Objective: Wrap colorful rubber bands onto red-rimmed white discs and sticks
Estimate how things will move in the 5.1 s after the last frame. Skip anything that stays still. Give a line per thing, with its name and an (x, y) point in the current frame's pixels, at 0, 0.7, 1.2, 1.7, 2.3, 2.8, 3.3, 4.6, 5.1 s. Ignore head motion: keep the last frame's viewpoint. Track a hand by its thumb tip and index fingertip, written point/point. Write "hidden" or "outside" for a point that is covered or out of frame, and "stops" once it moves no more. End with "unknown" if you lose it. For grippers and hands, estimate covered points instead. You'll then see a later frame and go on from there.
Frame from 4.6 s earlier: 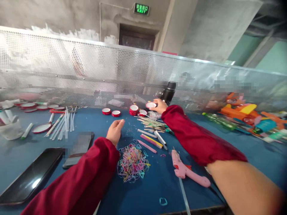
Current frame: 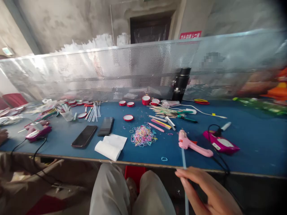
red-rimmed white disc: (128, 118) (128, 118) (128, 118) (130, 119) (133, 121) (132, 120) (135, 120) (132, 112) (138, 111)
right hand: (183, 180)/(177, 174) (149, 159)/(146, 156) (142, 129)/(141, 130) (143, 123)/(142, 122) (139, 122)/(136, 119) (138, 123)/(137, 123) (147, 122)/(145, 120) (165, 158)/(163, 157) (153, 124)/(151, 124)

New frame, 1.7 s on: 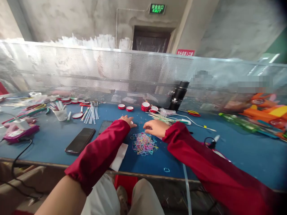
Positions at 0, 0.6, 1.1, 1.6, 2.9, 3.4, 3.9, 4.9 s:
red-rimmed white disc: (131, 125) (133, 126) (133, 126) (136, 126) (139, 119) (141, 117) (143, 126) (145, 124)
left hand: (137, 126)/(133, 118) (134, 133)/(135, 121) (132, 133)/(135, 120) (135, 132)/(136, 124) (143, 127)/(138, 113) (147, 120)/(138, 113) (140, 124)/(143, 119) (145, 125)/(145, 126)
right hand: (146, 131)/(144, 129) (140, 128)/(136, 125) (139, 129)/(138, 129) (150, 130)/(147, 128) (168, 170)/(166, 168) (157, 133)/(155, 133) (151, 121)/(149, 120) (148, 125)/(146, 123)

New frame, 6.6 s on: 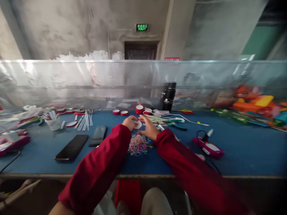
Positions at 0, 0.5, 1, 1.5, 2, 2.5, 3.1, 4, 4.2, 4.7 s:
red-rimmed white disc: (138, 125) (138, 127) (144, 119) (139, 126) (139, 128) (138, 124) (136, 122) stops
left hand: (137, 125)/(137, 121) (141, 127)/(137, 122) (140, 121)/(134, 118) (142, 127)/(137, 122) (138, 127)/(136, 123) (135, 122)/(137, 119) (135, 121)/(138, 115) (143, 124)/(138, 119) (142, 122)/(137, 117) (138, 117)/(137, 117)
right hand: (136, 132)/(139, 115) (135, 134)/(136, 122) (141, 125)/(144, 118) (136, 131)/(136, 123) (135, 131)/(135, 124) (136, 130)/(138, 120) (137, 129)/(139, 119) (136, 129)/(139, 119) (136, 128)/(139, 120) (137, 125)/(139, 124)

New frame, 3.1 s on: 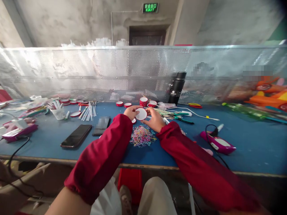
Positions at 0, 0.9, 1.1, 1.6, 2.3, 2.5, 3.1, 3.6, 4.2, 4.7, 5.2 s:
left hand: (140, 113)/(143, 107) (147, 116)/(142, 111) (147, 114)/(142, 109) (143, 109)/(142, 108) (141, 111)/(140, 110) (144, 113)/(141, 109) (139, 110)/(139, 105) (141, 111)/(140, 106) stops
right hand: (141, 121)/(144, 111) (140, 121)/(144, 111) (140, 120)/(144, 111) (142, 117)/(144, 116) (139, 121)/(143, 111) (139, 121)/(143, 110) (141, 117)/(143, 111) (145, 111)/(145, 112) (145, 114)/(147, 114) stops

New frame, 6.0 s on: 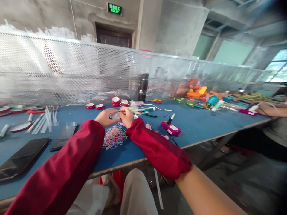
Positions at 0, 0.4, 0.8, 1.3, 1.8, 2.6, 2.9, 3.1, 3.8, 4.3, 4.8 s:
left hand: (121, 120)/(121, 113) (121, 120)/(121, 112) (120, 120)/(122, 112) (120, 121)/(121, 111) (120, 121)/(119, 110) (113, 111)/(115, 111) (113, 112)/(115, 112) (112, 112)/(115, 113) (115, 123)/(117, 109) (119, 123)/(121, 111) (116, 122)/(118, 112)
right hand: (121, 113)/(120, 112) (120, 113)/(120, 112) (120, 113)/(120, 112) (118, 112)/(119, 111) (118, 112)/(119, 111) (115, 116)/(117, 114) (113, 116)/(117, 116) (112, 116)/(117, 117) (117, 113)/(118, 112) stops

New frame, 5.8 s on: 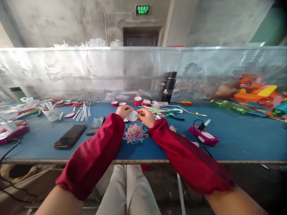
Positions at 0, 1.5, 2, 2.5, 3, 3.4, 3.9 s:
red-rimmed white disc: (132, 116) (129, 116) (129, 116) (129, 114) (126, 110) stops
left hand: (133, 109)/(133, 110) (130, 110)/(132, 112) (129, 110)/(131, 112) (130, 108)/(130, 109) (126, 105)/(127, 106) (126, 108)/(125, 103) (128, 107)/(128, 104)
right hand: (135, 115)/(136, 112) (130, 121)/(132, 117) (130, 121)/(133, 118) (134, 118)/(133, 109) (143, 120)/(141, 118) (143, 112)/(141, 110) (143, 113)/(140, 112)

